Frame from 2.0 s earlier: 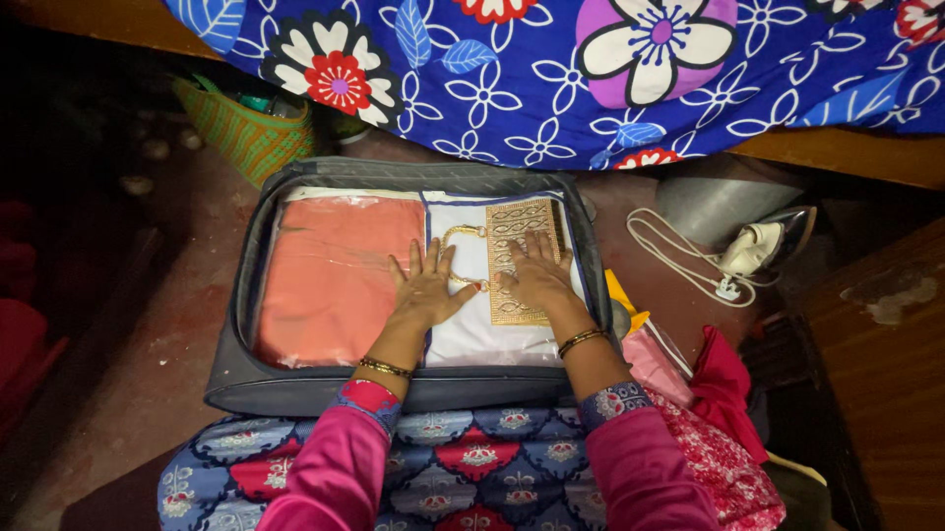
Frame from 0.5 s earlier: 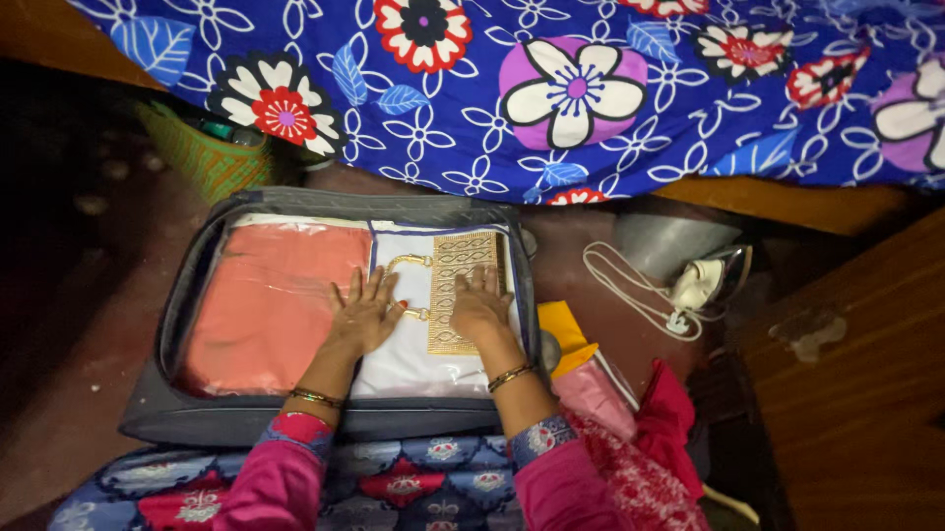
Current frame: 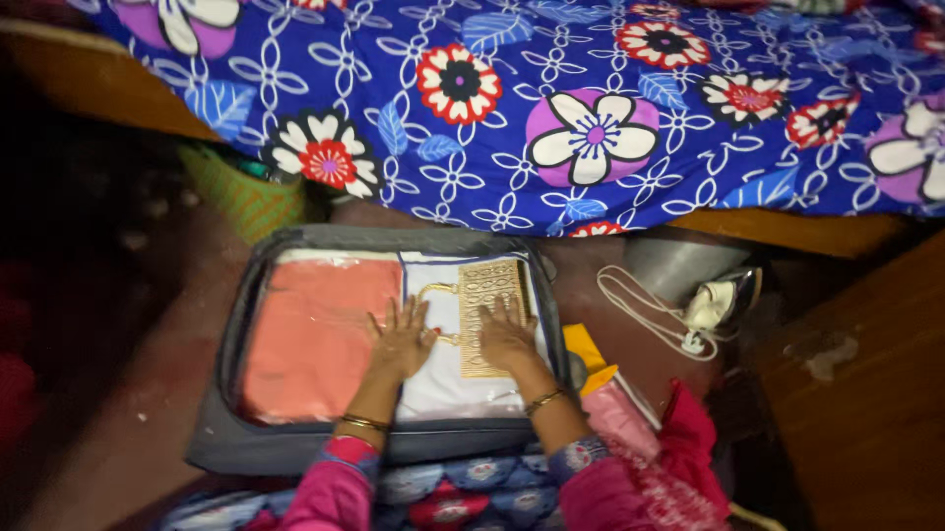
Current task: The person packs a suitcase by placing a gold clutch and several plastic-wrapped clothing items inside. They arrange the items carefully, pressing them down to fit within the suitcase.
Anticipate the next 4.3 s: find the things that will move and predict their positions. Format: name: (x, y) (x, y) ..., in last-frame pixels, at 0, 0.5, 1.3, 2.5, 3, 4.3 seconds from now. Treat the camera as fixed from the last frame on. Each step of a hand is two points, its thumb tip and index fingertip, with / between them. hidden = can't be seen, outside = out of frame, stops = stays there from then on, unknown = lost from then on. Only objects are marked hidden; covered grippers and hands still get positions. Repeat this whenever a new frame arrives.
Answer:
left hand: (438, 328)/(425, 299) (437, 330)/(421, 300) (421, 326)/(406, 295) (432, 323)/(419, 293) (319, 288)/(291, 261) (305, 293)/(280, 272)
right hand: (486, 335)/(484, 307) (480, 331)/(481, 303) (464, 332)/(467, 300) (467, 285)/(491, 264) (470, 288)/(493, 265) (375, 392)/(340, 402)

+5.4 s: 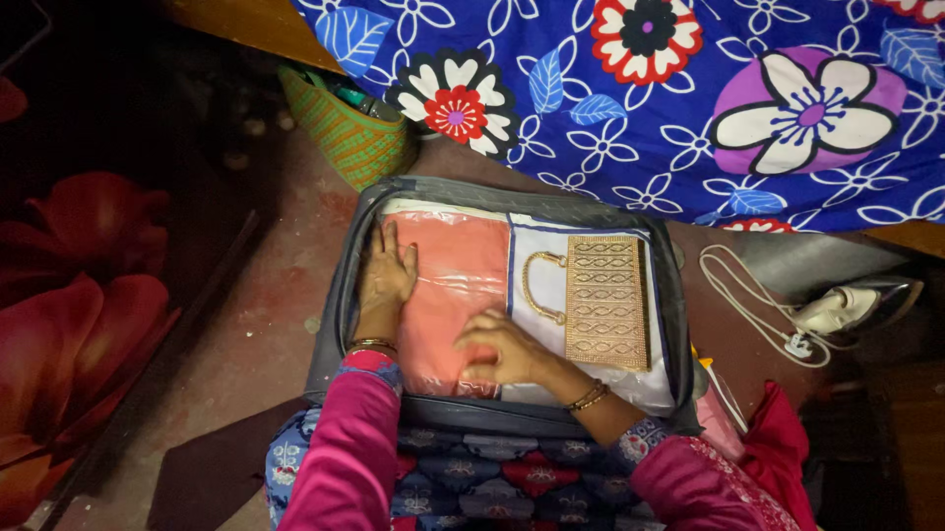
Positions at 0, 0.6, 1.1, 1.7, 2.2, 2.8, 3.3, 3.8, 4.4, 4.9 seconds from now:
left hand: (414, 246)/(388, 218) (413, 248)/(386, 219) (414, 248)/(390, 219) (414, 250)/(388, 220) (410, 251)/(382, 222) (483, 276)/(475, 235) (432, 247)/(402, 217) (459, 268)/(440, 234) stops
right hand: (466, 376)/(459, 348) (460, 391)/(455, 387) (536, 285)/(533, 281) (291, 460)/(256, 389) (460, 337)/(485, 266) (456, 331)/(484, 267) stops

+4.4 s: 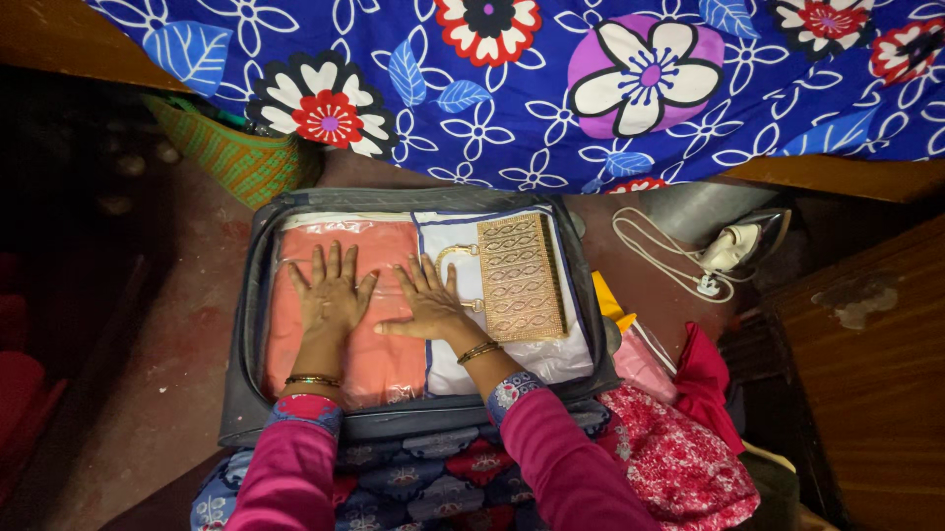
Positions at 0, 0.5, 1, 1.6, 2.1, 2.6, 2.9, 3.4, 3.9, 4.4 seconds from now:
left hand: (374, 274)/(351, 244) (374, 273)/(350, 243) (374, 273)/(350, 243) (373, 273)/(350, 243) (373, 274)/(349, 243) (374, 280)/(352, 248) (391, 329)/(369, 289) (403, 338)/(369, 295) stops
right hand: (378, 333)/(401, 266) (378, 333)/(401, 265) (378, 332)/(401, 264) (378, 333)/(400, 264) (376, 332)/(399, 264) (377, 330)/(400, 263) (380, 328)/(399, 262) (418, 338)/(422, 266) (508, 346)/(530, 272) (505, 345)/(528, 274)

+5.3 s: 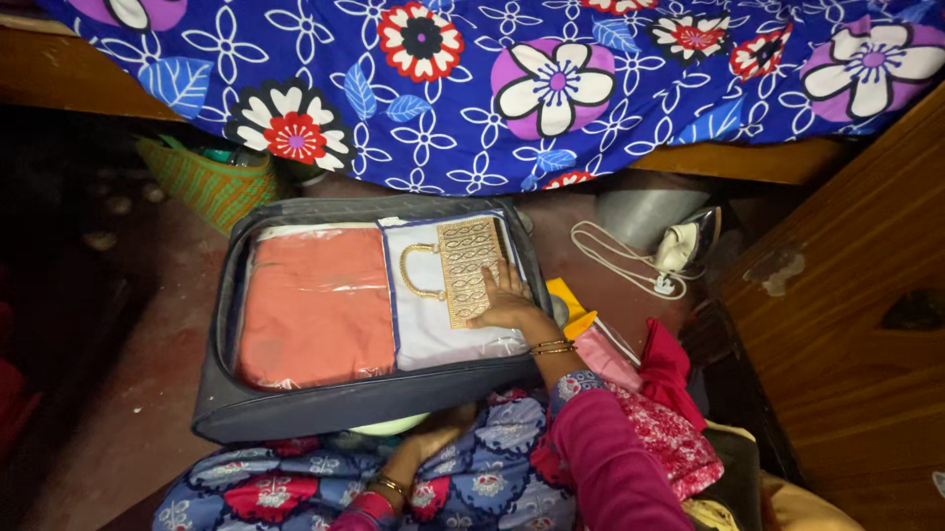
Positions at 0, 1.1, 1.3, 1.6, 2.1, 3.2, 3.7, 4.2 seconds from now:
left hand: (474, 418)/(471, 409) (430, 450)/(429, 436) (411, 457)/(412, 445) (401, 459)/(406, 449) (433, 433)/(437, 412) (385, 392)/(368, 388) (405, 355)/(398, 293) (410, 363)/(401, 283)
right hand: (469, 328)/(487, 265) (469, 327)/(488, 265) (468, 328)/(489, 265) (469, 325)/(489, 263) (466, 328)/(486, 265) (464, 332)/(480, 277) (472, 326)/(483, 276) (465, 306)/(478, 260)

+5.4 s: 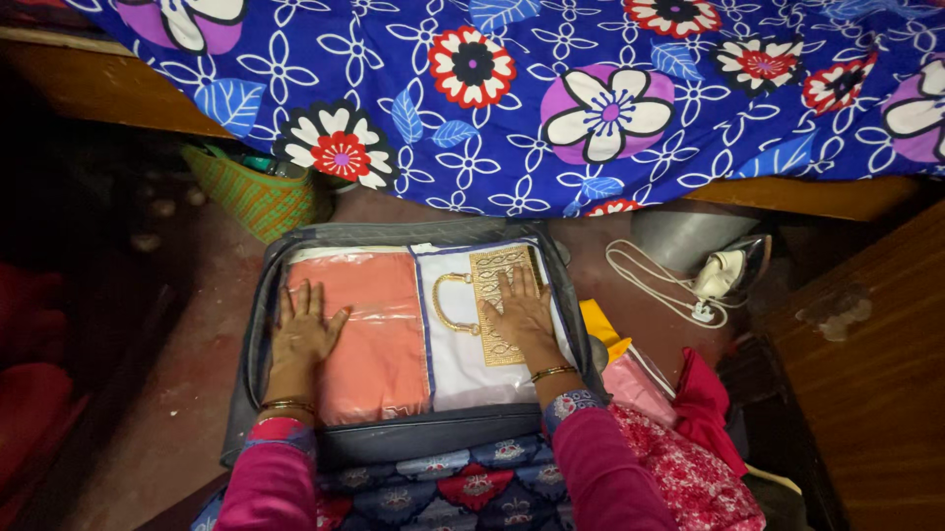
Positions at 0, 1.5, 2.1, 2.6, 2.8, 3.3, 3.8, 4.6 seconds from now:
left hand: (349, 309)/(316, 280) (370, 313)/(346, 280) (369, 312)/(344, 281) (384, 303)/(377, 284) (439, 300)/(424, 273) (456, 301)/(420, 267) (454, 349)/(425, 284) (419, 405)/(425, 322)
right hand: (482, 302)/(503, 270) (435, 341)/(440, 297) (436, 335)/(439, 299) (439, 325)/(440, 299) (461, 296)/(473, 271) (475, 290)/(493, 265) stops

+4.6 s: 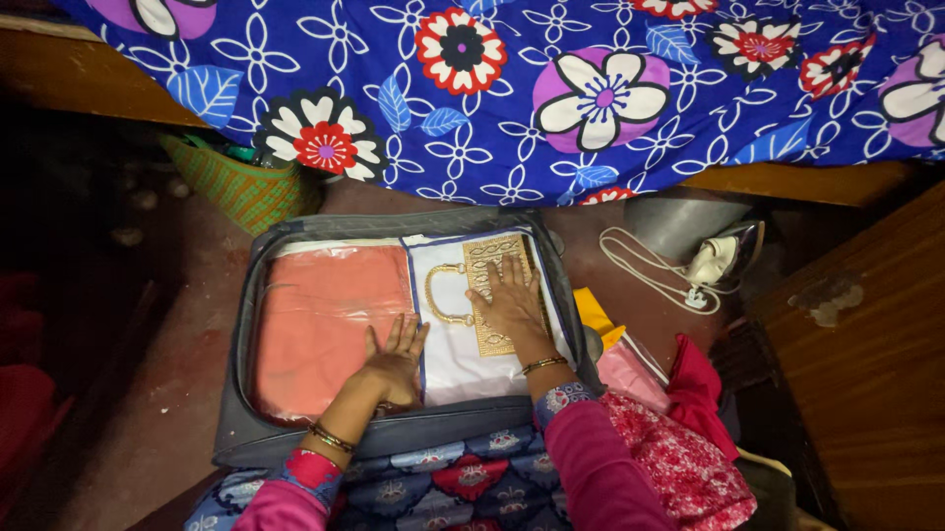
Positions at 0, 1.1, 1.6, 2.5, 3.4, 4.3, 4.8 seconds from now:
pink plastic-wrapped garment: (632, 373) (632, 373) (632, 373) (632, 373) (632, 373) (638, 382) (645, 388)
red and white patterned cloth: (673, 459) (673, 459) (671, 471) (683, 472) (666, 488) stops
right hand: (468, 291)/(491, 259) (622, 280)/(619, 266) (635, 444)/(657, 422) (606, 394)/(624, 393) (587, 426)/(591, 429) (591, 430)/(590, 429) (601, 422)/(597, 418)

